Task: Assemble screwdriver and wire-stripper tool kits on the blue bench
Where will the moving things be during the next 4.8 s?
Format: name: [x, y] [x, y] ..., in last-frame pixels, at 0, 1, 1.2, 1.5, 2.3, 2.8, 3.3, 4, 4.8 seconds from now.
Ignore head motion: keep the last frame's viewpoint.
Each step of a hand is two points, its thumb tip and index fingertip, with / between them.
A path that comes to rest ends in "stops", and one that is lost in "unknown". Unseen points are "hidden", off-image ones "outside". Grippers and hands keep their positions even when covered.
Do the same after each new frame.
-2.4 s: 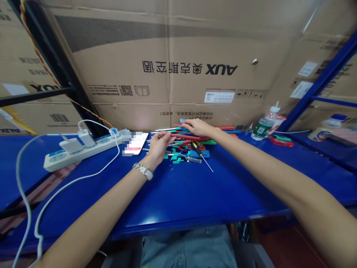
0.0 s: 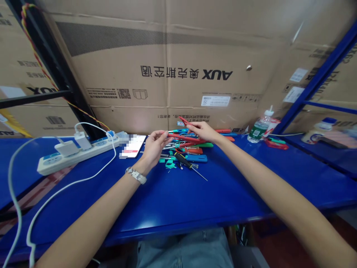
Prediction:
red lighter casing half: [187, 123] [224, 125] [220, 125] [221, 133] stops
red lighter body: [187, 139] [221, 130] [218, 129] [219, 132] [219, 132] hidden hidden hidden hidden
orange long-neck lighter: [193, 150] [193, 150] [193, 150] [193, 150] [193, 150] [186, 153] [184, 161] [175, 182] [180, 174]
black and yellow screwdriver: [187, 164] [187, 164] [187, 164] [187, 164] [187, 164] [187, 164] [187, 164] [186, 161] [211, 145]
left hand: [169, 133]/[165, 133] [210, 126]/[211, 127] [207, 126]/[209, 126] [205, 128]/[208, 128] [203, 132]/[204, 133] [168, 155]/[171, 152] [172, 165]/[174, 156] [165, 181]/[164, 182] [173, 178]/[169, 179]
right hand: [185, 126]/[182, 129] [222, 129]/[215, 126] [219, 127]/[214, 126] [221, 132]/[215, 126] [218, 142]/[217, 142] [190, 152]/[186, 150] [199, 156]/[194, 152] [190, 164]/[192, 165] [200, 151]/[203, 151]

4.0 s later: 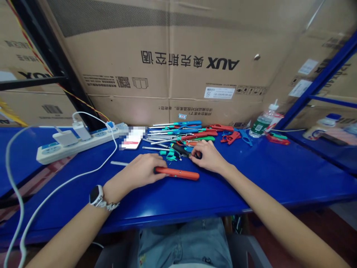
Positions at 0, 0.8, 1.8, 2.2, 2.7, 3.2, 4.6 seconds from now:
orange long-neck lighter: [176, 173] [180, 166] [182, 164] [181, 164] [179, 163] [179, 161] [176, 167]
black and yellow screwdriver: [187, 153] [213, 137] [211, 133] [206, 137] [200, 139] stops
left hand: [165, 173]/[165, 173] [173, 170]/[170, 171] [194, 169]/[193, 162] [194, 169]/[189, 164] [192, 165]/[189, 161] [192, 165]/[189, 160] [206, 133]/[202, 128]
right hand: [190, 157]/[193, 158] [201, 144]/[205, 143] [201, 127]/[200, 130] [194, 134]/[197, 142] [186, 142]/[193, 144] [185, 146]/[196, 145] [186, 143]/[193, 143]

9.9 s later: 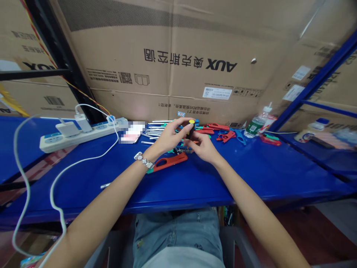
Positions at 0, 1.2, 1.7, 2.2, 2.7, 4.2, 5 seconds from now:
orange long-neck lighter: [171, 161] [174, 162] [176, 161] [178, 159] [172, 161] [180, 138] [183, 155]
black and yellow screwdriver: [190, 130] [197, 147] [204, 142] [204, 144] hidden hidden [205, 147]
teal lighter collar: [150, 170] hidden hidden hidden [152, 171] [171, 128] [175, 128]
left hand: [194, 127]/[193, 125] [186, 154]/[185, 157] [185, 154]/[185, 157] [187, 150]/[187, 153] [183, 144]/[181, 146] [170, 118]/[164, 123] [179, 120]/[183, 133]
right hand: [182, 139]/[184, 141] [194, 147]/[199, 152] [202, 143]/[206, 148] [196, 141]/[198, 141] [184, 157]/[185, 153] [182, 140]/[183, 143] [178, 139]/[175, 145]

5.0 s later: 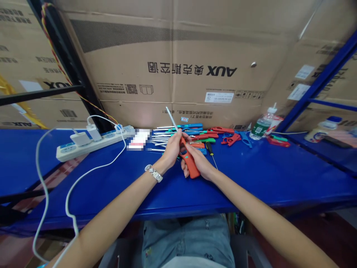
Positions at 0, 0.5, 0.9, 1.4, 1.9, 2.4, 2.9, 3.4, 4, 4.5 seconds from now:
orange long-neck lighter: [189, 160] [199, 176] [202, 179] [205, 173] [197, 157] [196, 152] [194, 144] [190, 136] stops
orange lighter casing half: hidden hidden hidden hidden hidden hidden hidden [186, 126] [187, 124] [189, 118]
teal lighter collar: [180, 135] [173, 130] [159, 121] hidden hidden hidden hidden hidden hidden hidden
left hand: [183, 127]/[188, 139] [173, 116]/[178, 129] [154, 108]/[162, 120] [178, 143]/[181, 138] [193, 141]/[193, 138] [192, 142]/[191, 138] [185, 130]/[185, 131] [180, 128]/[181, 129] [177, 129]/[176, 131] [176, 130]/[173, 132]
right hand: [183, 144]/[181, 151] [183, 148]/[183, 155] [182, 151]/[181, 157] [189, 144]/[185, 147] [188, 152]/[183, 137] [188, 146]/[184, 136] [184, 137]/[182, 132] [186, 128]/[182, 127] [184, 129]/[180, 125] [188, 124]/[186, 119]

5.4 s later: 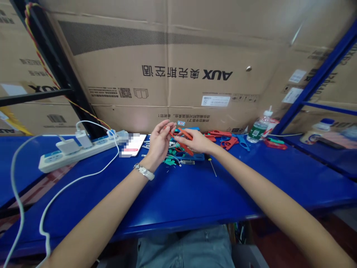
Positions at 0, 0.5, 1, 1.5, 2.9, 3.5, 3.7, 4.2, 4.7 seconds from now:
orange long-neck lighter: [183, 144] [212, 139] [219, 135] stops
orange lighter casing half: [185, 133] [211, 136] [218, 132] [221, 133] stops
blue long-neck lighter: [193, 157] [193, 157] [193, 157] [193, 157] [194, 149] [218, 144] [233, 143] [185, 162] [186, 171]
left hand: [171, 126]/[168, 122] [209, 129]/[210, 128] [216, 135]/[218, 135] [190, 139]/[192, 140] [164, 154]/[170, 152] [164, 154]/[170, 153] [165, 154]/[170, 153] [187, 171]/[190, 159] [185, 177]/[186, 169]
right hand: [174, 138]/[177, 139] [205, 142]/[204, 142] [222, 138]/[218, 132] [208, 143]/[202, 141] [197, 155]/[197, 150] [225, 145]/[225, 143] [237, 146]/[239, 145] [189, 169]/[185, 160] [205, 154]/[207, 149]

